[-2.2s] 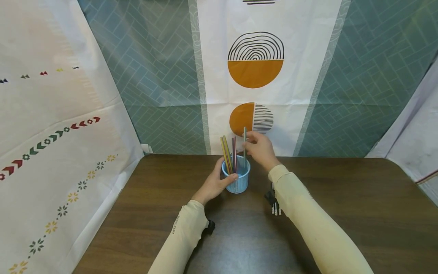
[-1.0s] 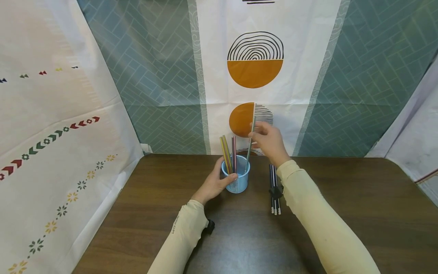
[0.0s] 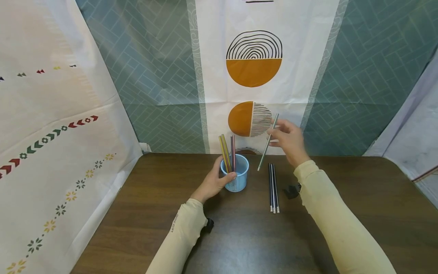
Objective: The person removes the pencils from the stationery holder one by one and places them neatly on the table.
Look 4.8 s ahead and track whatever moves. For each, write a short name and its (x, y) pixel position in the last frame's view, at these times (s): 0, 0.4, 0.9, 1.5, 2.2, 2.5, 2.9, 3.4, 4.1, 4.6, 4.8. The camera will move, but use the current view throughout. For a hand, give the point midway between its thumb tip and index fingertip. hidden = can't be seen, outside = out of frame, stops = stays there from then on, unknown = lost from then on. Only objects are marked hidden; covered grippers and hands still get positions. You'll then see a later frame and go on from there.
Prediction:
green pencil: (268, 142) (278, 153) (285, 170) (284, 181) (281, 187) stops
right hand: (268, 125) (277, 138) (281, 154) (278, 166) (278, 170) (278, 170) (272, 157) (248, 144) (232, 146) (231, 149) (231, 150)

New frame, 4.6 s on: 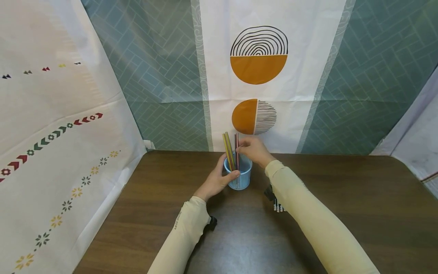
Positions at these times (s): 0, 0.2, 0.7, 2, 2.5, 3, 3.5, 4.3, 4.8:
red pencil: (238, 151) (238, 152) (241, 150) (252, 137) (263, 133) (267, 136) (275, 140) (292, 150) (296, 162)
right hand: (234, 147) (235, 148) (239, 145) (250, 125) (261, 120) (266, 123) (273, 127) (291, 135) (294, 147)

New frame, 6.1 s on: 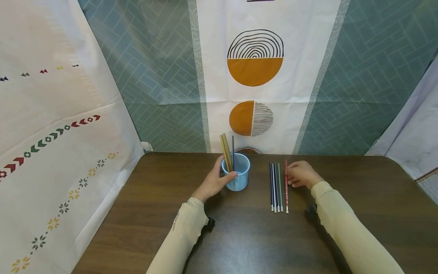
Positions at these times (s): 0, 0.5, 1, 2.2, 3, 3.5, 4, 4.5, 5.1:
dark patterned pencil: (233, 154) (233, 154) (233, 154) (233, 154) (238, 154) (240, 150) (241, 148) (254, 143) (271, 143)
right hand: (284, 174) (283, 174) (272, 154) (231, 146) (237, 150) (239, 144) (242, 135) (256, 130) (272, 130)

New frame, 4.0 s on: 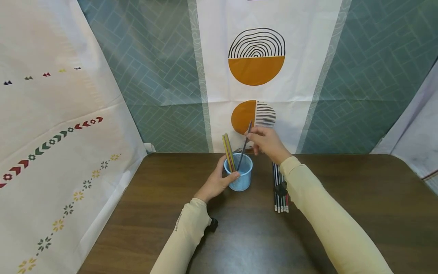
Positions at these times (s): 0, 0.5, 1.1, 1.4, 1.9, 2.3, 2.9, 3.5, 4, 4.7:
dark patterned pencil: (244, 148) (256, 143) (272, 143) (280, 152) (291, 166) (292, 178) (291, 186) (289, 188) (292, 197) (292, 197)
right hand: (245, 135) (259, 130) (275, 129) (282, 135) (291, 147) (291, 159) (289, 168) (289, 168) (269, 151) (236, 141)

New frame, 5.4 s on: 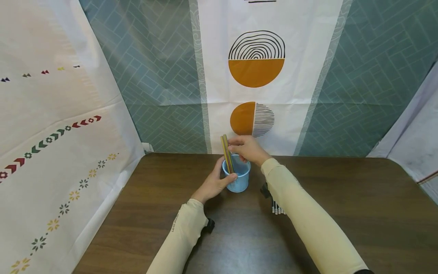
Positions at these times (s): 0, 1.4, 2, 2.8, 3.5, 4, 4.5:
light teal pencil: hidden (245, 148) (252, 146) (259, 141) (262, 140) (270, 142) (276, 152)
right hand: (225, 145) (241, 138) (253, 128) (262, 125) (267, 123) (272, 125) (276, 134)

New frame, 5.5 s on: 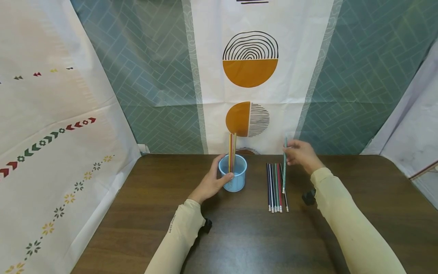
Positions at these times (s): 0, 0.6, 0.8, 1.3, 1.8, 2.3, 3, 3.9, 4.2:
light teal pencil: (285, 165) (287, 182) (286, 185) (284, 186) (284, 186) (284, 187) hidden hidden hidden
yellow pencil: (234, 152) (234, 152) (234, 152) (234, 152) (234, 152) (234, 152) (234, 152) (238, 152) (243, 151)
right hand: (282, 149) (283, 166) (282, 169) (281, 169) (281, 166) (266, 149) (238, 140) (236, 142) (242, 137)

